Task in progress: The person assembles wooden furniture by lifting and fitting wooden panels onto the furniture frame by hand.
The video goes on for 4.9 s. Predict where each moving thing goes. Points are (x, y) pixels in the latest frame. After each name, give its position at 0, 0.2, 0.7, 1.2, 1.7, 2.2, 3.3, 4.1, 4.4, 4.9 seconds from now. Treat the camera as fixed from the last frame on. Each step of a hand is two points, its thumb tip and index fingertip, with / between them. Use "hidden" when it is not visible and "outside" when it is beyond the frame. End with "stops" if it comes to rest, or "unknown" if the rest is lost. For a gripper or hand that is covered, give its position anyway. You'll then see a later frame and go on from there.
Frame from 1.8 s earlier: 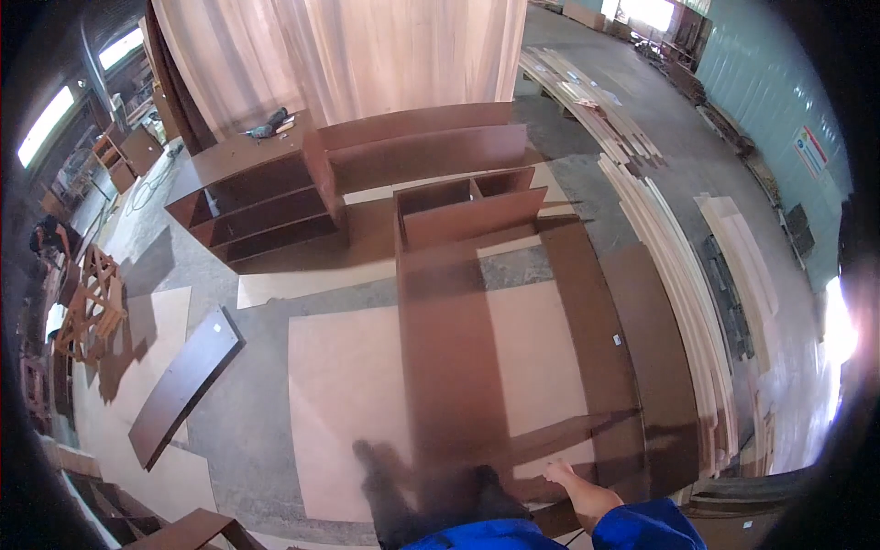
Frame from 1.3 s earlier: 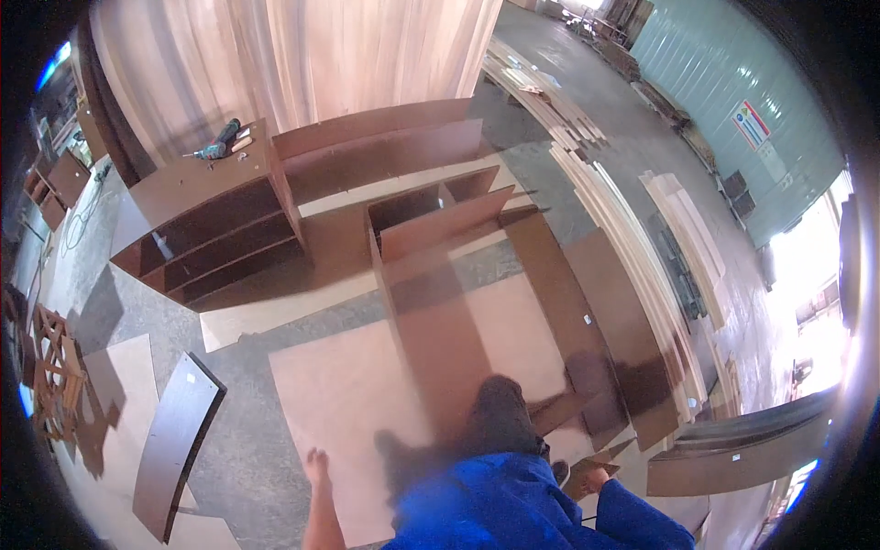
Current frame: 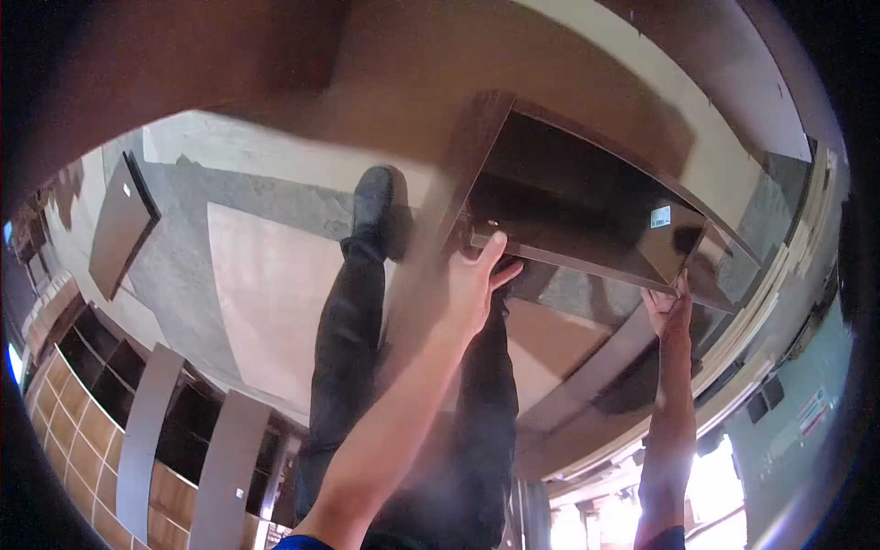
brown wooden shelf panel: (577, 231) (578, 245) (595, 252) (585, 251) (612, 245) (598, 251) (580, 245) (609, 249) (600, 248) (549, 230)
left hand: (501, 248)/(495, 245) (514, 236)/(510, 228) (526, 239)/(523, 230) (523, 237)/(521, 226) (533, 230)/(511, 217) (527, 234)/(511, 223) (508, 229)/(484, 225) (419, 264)/(420, 200) (418, 259)/(418, 194) (407, 264)/(403, 217)
right hand: (688, 277)/(669, 268) (692, 276)/(675, 267) (693, 285)/(686, 279) (689, 284)/(681, 275) (702, 285)/(695, 276) (695, 287)/(688, 279) (690, 284)/(680, 275) (684, 285)/(678, 274) (681, 284)/(675, 273) (559, 275)/(574, 232)

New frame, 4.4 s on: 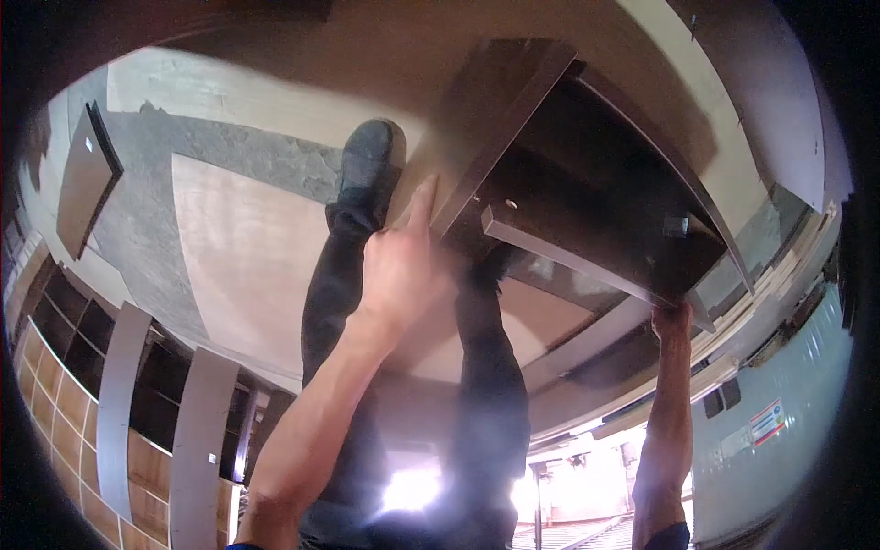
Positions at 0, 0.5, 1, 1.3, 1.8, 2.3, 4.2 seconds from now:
brown wooden shelf panel: (598, 234) (573, 227) (594, 231) (587, 231) (548, 233) (554, 227) (631, 296)
left hand: (422, 251)/(432, 169) (405, 252)/(405, 192) (410, 258)/(414, 188) (417, 250)/(420, 190) (466, 76)/(468, 92) (463, 42)/(496, 65) (156, 170)/(171, 178)
right hand: (675, 288)/(671, 276) (576, 280)/(605, 239) (546, 261)/(551, 222) (540, 264)/(549, 227) (682, 245)/(669, 230) (674, 222)/(660, 210) (623, 348)/(614, 338)

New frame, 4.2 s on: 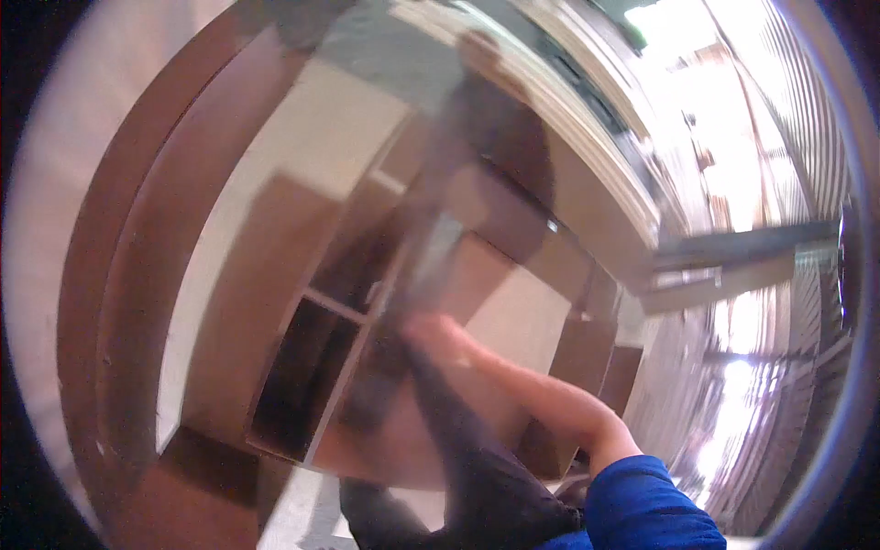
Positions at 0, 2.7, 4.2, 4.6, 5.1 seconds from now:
long brown side panel: (523, 234) (523, 234) (472, 215) (463, 203) (470, 202)
left hand: outside/(320, 545) (575, 74)/(572, 78) (465, 163)/(460, 158) (472, 161)/(469, 152) (498, 181)/(492, 180)
right hand: (409, 334)/(407, 334) (489, 143)/(484, 142) (397, 128)/(386, 125) (397, 121)/(398, 122) (412, 111)/(411, 111)

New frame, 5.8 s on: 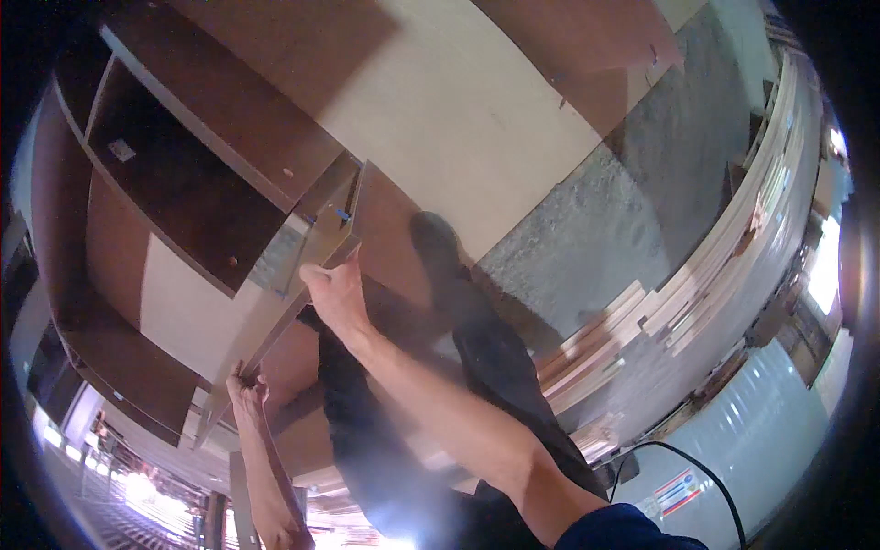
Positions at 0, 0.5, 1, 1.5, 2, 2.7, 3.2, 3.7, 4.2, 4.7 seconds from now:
brown wooden shelf panel: (172, 192) (172, 192) (172, 192) (172, 192) (172, 192) (186, 189) (168, 205) (185, 187) (110, 297) (110, 297)
long brown side panel: (268, 316) (243, 281) (242, 281) (266, 303) (298, 303) (296, 305) (309, 316) (286, 310) (253, 330) (244, 336)
left hand: (236, 358)/(244, 355) (221, 357)/(227, 344) (221, 352)/(228, 340) (224, 353)/(234, 344) (230, 353)/(233, 349) (151, 206)/(139, 202) (159, 190)/(147, 175) (210, 219)/(213, 226) (207, 358)/(222, 364) (242, 333)/(251, 325)
right hand: (307, 267)/(347, 229) (281, 256)/(344, 218) (281, 250)/(345, 217) (334, 235)/(332, 212) (331, 227)/(311, 216) (347, 219)/(328, 213) (351, 237)/(337, 224) (288, 229)/(313, 208) (185, 246)/(206, 186) (213, 180)/(225, 161)

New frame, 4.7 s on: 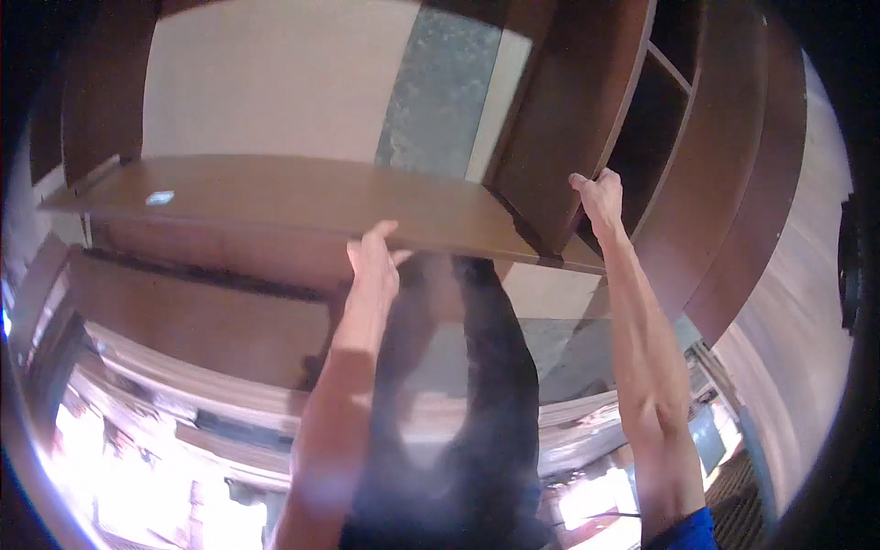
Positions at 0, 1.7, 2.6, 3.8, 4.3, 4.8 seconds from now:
long brown side panel: (316, 203) (90, 194) (86, 190) (91, 189) (90, 188) (72, 195)
left hand: (390, 230)/(385, 225) (77, 190)/(93, 193) (82, 185)/(87, 184) (87, 183)/(93, 183) (85, 181)/(94, 181) (63, 183)/(76, 184)
right hand: (569, 182)/(574, 182) (84, 145)/(91, 148) (87, 141)/(90, 147) (89, 146)/(91, 149) (88, 147)/(90, 151) (42, 155)/(40, 142)

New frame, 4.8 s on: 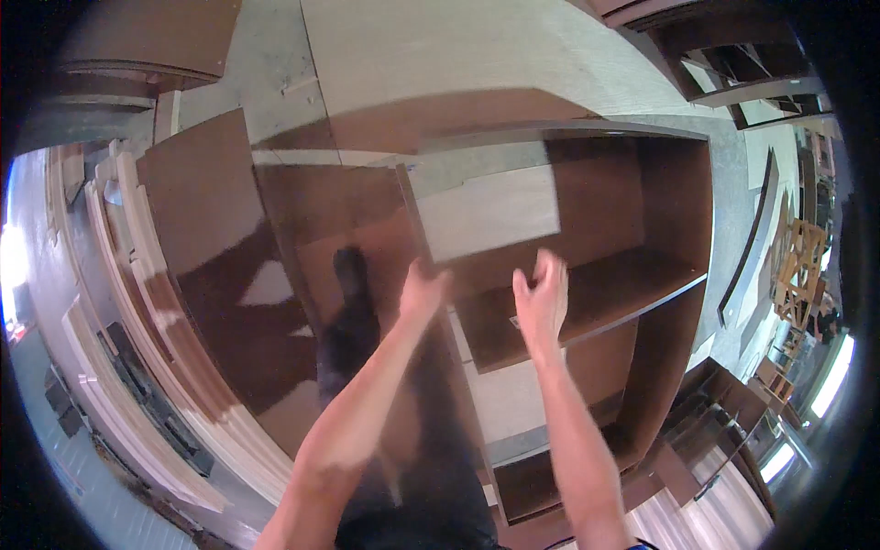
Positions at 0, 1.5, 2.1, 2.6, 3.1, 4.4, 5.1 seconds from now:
long brown side panel: (440, 309) (447, 300) (439, 283) (438, 281) (440, 265) (466, 322) (457, 367)
brown end panel with sticker: (564, 133) (556, 164) (561, 169) (550, 171) (553, 181) (529, 96) (529, 96)
left hand: (451, 276)/(432, 266) (445, 249)/(413, 215) (429, 194)/(403, 166) (452, 179)/(452, 154) (452, 184)/(449, 153) (371, 177)/(363, 153) (426, 196)/(440, 189)
right hand: (523, 276)/(542, 259) (483, 175)/(468, 165) (489, 167)/(471, 153) (506, 193)/(518, 176) (465, 214)/(462, 210) (397, 230)/(417, 227) (380, 351)/(374, 344)

